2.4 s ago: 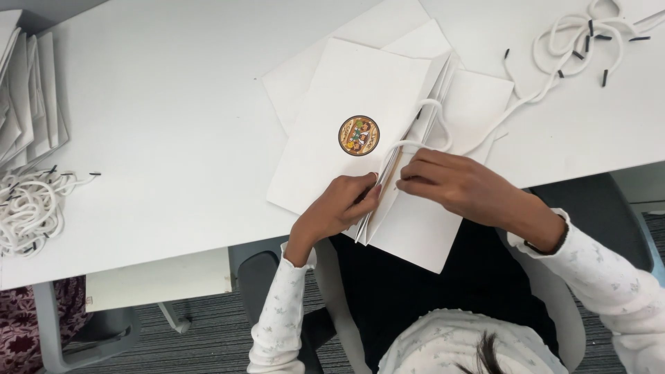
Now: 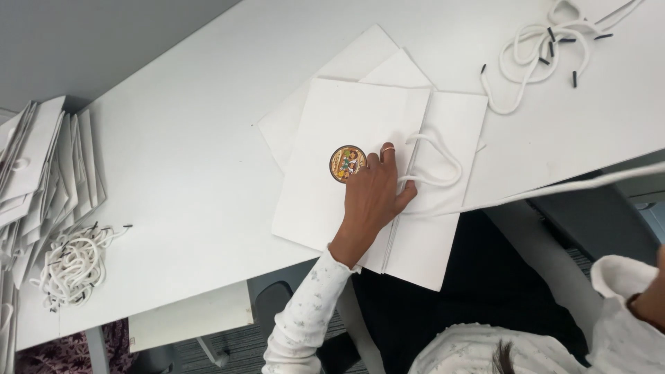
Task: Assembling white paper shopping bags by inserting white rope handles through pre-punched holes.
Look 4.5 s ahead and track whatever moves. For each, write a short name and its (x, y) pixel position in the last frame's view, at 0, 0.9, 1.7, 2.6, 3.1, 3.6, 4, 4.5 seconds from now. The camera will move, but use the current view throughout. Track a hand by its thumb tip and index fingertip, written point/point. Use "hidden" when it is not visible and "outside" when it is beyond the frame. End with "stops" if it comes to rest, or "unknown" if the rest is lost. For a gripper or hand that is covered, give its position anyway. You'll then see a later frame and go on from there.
white paper bag with round logo: (379, 177) (371, 183) (374, 185) (381, 187) (397, 151) hidden hidden hidden
white paper bag with round logo: (348, 62) (348, 62) (348, 62) (348, 62) (348, 62) (346, 146) (350, 135) (364, 140)
white rope handle with black tips: hidden (424, 214) (427, 228) (451, 215) (464, 175) hidden hidden hidden
white rope handle with black tips: (514, 104) (514, 104) (514, 104) (514, 104) (514, 104) (514, 104) (470, 81) (455, 58)
left hand: (409, 178)/(383, 145) (354, 159)/(357, 148) (365, 165)/(369, 150) (369, 174)/(376, 156) (369, 192)/(378, 184) (377, 194)/(361, 192) (380, 177)/(352, 165) (302, 144)/(275, 128)

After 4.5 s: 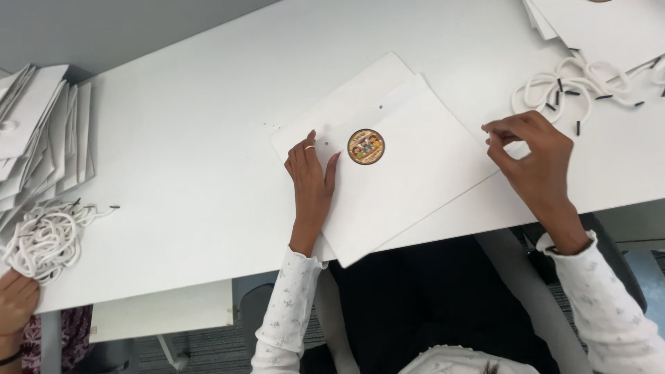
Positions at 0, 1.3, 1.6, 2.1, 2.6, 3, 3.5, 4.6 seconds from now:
white paper bag with round logo: (384, 161) (400, 200) (397, 200) (408, 207) (409, 206) (410, 210) (411, 208) (414, 225)
white rope handle with black tips: (517, 104) (419, 164) (423, 167) (409, 168) (442, 191) (403, 199) (406, 196) (453, 211)
left hand: (337, 154)/(315, 133) (350, 207)/(349, 197) (340, 203)/(337, 190) (335, 201)/(332, 195) (337, 199)/(333, 192) (345, 201)/(341, 198) (347, 202)/(342, 198) (354, 206)/(351, 202)
right hand: (490, 138)/(486, 125) (366, 188)/(347, 188) (370, 191)/(354, 187) (364, 196)/(350, 202) (525, 186)/(530, 179) (428, 161)/(428, 151) (418, 159)/(422, 147) (423, 169)/(424, 161)

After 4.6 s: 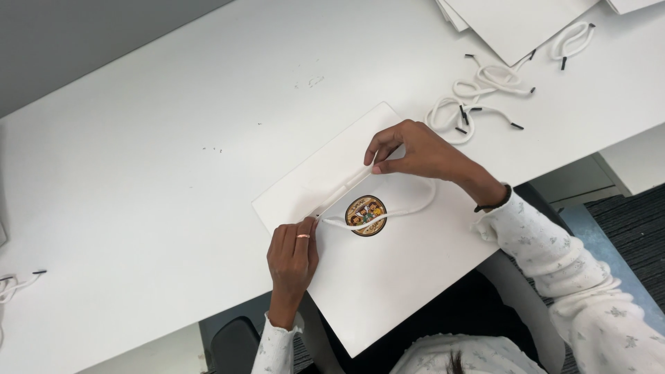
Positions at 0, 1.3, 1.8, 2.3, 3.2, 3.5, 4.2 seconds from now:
white paper bag with round logo: (376, 229) (371, 219) (380, 219) (366, 214) (364, 216) (366, 222) (358, 239)
white rope handle with black tips: (410, 210) (414, 204) (423, 209) (425, 219) (421, 230) (423, 239) hidden
white rope handle with black tips: (447, 114) (445, 116) (445, 104) (426, 168) (417, 171) (426, 178) (425, 217)
left hand: (314, 223)/(310, 219) (363, 196)/(334, 166) (375, 205)/(358, 183) (374, 211)/(379, 195) (377, 215)/(380, 198) (386, 227)/(388, 211) (389, 255)/(383, 249)
right hand: (373, 173)/(372, 166) (456, 117)/(458, 105) (455, 108)/(463, 102) (400, 179)/(398, 170) (394, 188)/(393, 179) (404, 198)/(405, 184) (396, 235)/(392, 228)

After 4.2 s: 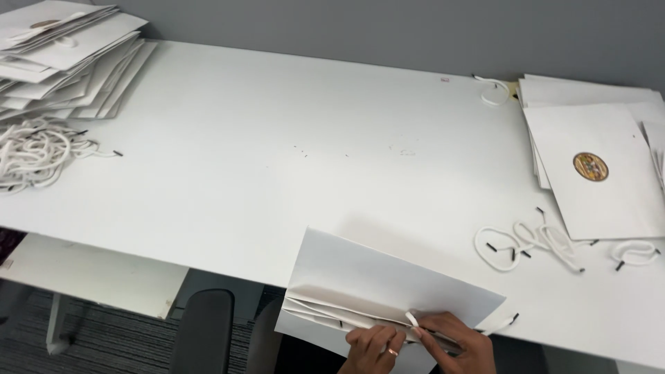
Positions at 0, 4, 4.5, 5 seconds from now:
white paper bag with round logo: (384, 312) (412, 334) (393, 337) (400, 342)
white rope handle with black tips: (457, 335) (438, 341) (426, 339) (433, 341)
right hand: (420, 332)/(419, 324) (359, 349)/(362, 346) (343, 355)/(342, 344) (357, 365)/(353, 344)

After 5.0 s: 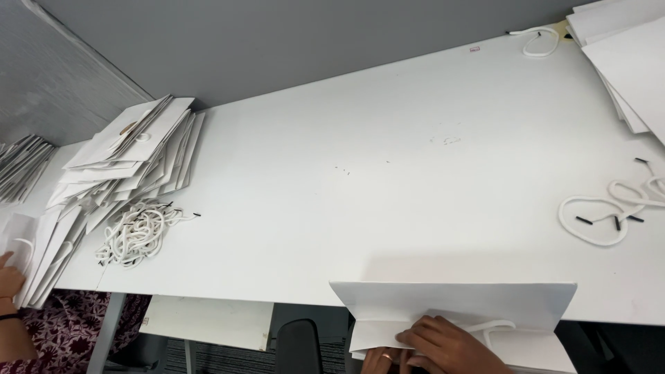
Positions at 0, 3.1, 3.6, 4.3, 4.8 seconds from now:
white paper bag with round logo: hidden hidden (469, 285) (529, 293) (537, 293)
white rope handle with black tips: (575, 231) (575, 231) (595, 227) (582, 242) (586, 278)
right hand: (411, 360)/(404, 338) outside/(517, 372) (660, 220)/(659, 213) (500, 260)/(496, 248) (479, 272)/(477, 262)

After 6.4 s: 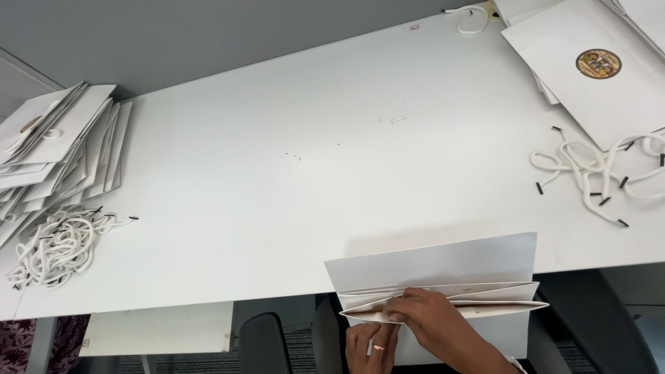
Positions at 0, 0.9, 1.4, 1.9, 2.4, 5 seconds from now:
white paper bag with round logo: (436, 303) (442, 304) (446, 304) (445, 300) (448, 305) (452, 311)
white rope handle with black tips: (390, 320) (389, 320) (393, 323) (420, 330) hidden (508, 355)
left hand: (397, 329)/(391, 320) (405, 325)/(393, 318) (407, 345)/(404, 330) (411, 337)/(413, 335) (416, 319)/(420, 307) (501, 352)/(487, 328)
right hand: (394, 317)/(385, 311) (407, 330)/(398, 321) (410, 360)/(394, 346) (435, 348)/(431, 340) unknown

